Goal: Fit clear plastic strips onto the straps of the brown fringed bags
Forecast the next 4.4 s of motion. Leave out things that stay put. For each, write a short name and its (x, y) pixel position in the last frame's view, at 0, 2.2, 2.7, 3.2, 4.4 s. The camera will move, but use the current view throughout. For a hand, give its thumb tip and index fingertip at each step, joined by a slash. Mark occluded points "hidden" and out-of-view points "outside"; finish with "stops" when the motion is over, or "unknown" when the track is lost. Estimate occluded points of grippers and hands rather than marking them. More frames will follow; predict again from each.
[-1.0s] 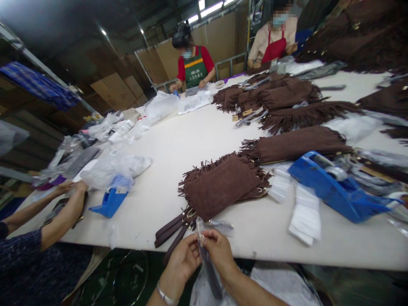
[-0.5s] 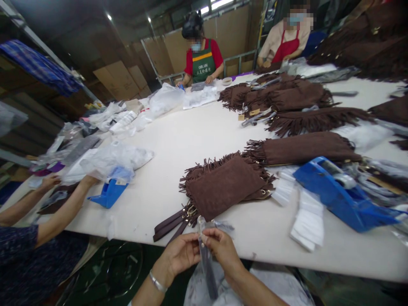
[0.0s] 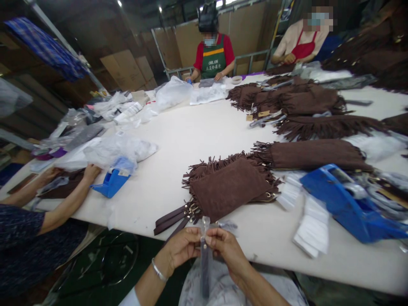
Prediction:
brown fringed bag: hidden hidden (244, 190) (244, 190) (227, 194)

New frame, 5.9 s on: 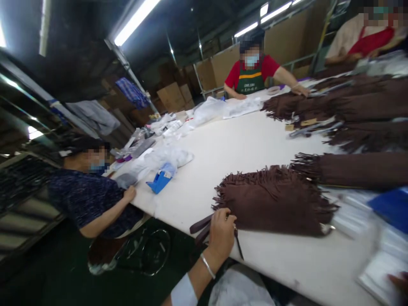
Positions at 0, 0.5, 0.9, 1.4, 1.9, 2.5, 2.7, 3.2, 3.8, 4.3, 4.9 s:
clear plastic sleeve: hidden hidden hidden outside outside (292, 260) (269, 261) (229, 261) (224, 265) (225, 264) (223, 250)
left hand: (233, 223)/(238, 218) (352, 291)/(354, 262) (364, 290)/(377, 276) (399, 304)/outside (402, 296)/outside (291, 269)/(279, 265) (265, 259)/(261, 270) (227, 267)/(226, 267) (220, 264)/(221, 267) (223, 264)/(223, 267) (228, 253)/(230, 255)

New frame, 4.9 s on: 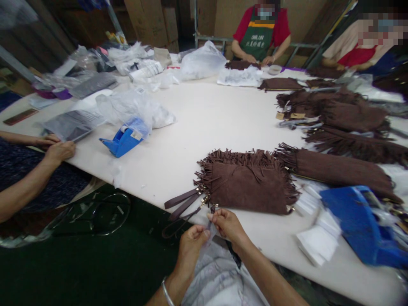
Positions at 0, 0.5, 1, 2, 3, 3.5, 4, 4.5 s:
clear plastic sleeve: (205, 228) (211, 232) (214, 225) (217, 226) (219, 220) stops
left hand: (211, 232)/(210, 231) (212, 221)/(213, 227) (213, 214)/(211, 209) (215, 202)/(218, 208) (215, 206)/(217, 205) (217, 206)/(217, 208) (218, 207)/(215, 208) (218, 202)/(216, 207)
right hand: (208, 214)/(215, 219) (218, 221)/(219, 229) (220, 214)/(219, 223) (223, 212)/(223, 217) (225, 207)/(224, 214) (225, 206)/(223, 212) (224, 210)/(224, 217) (225, 205)/(224, 213)

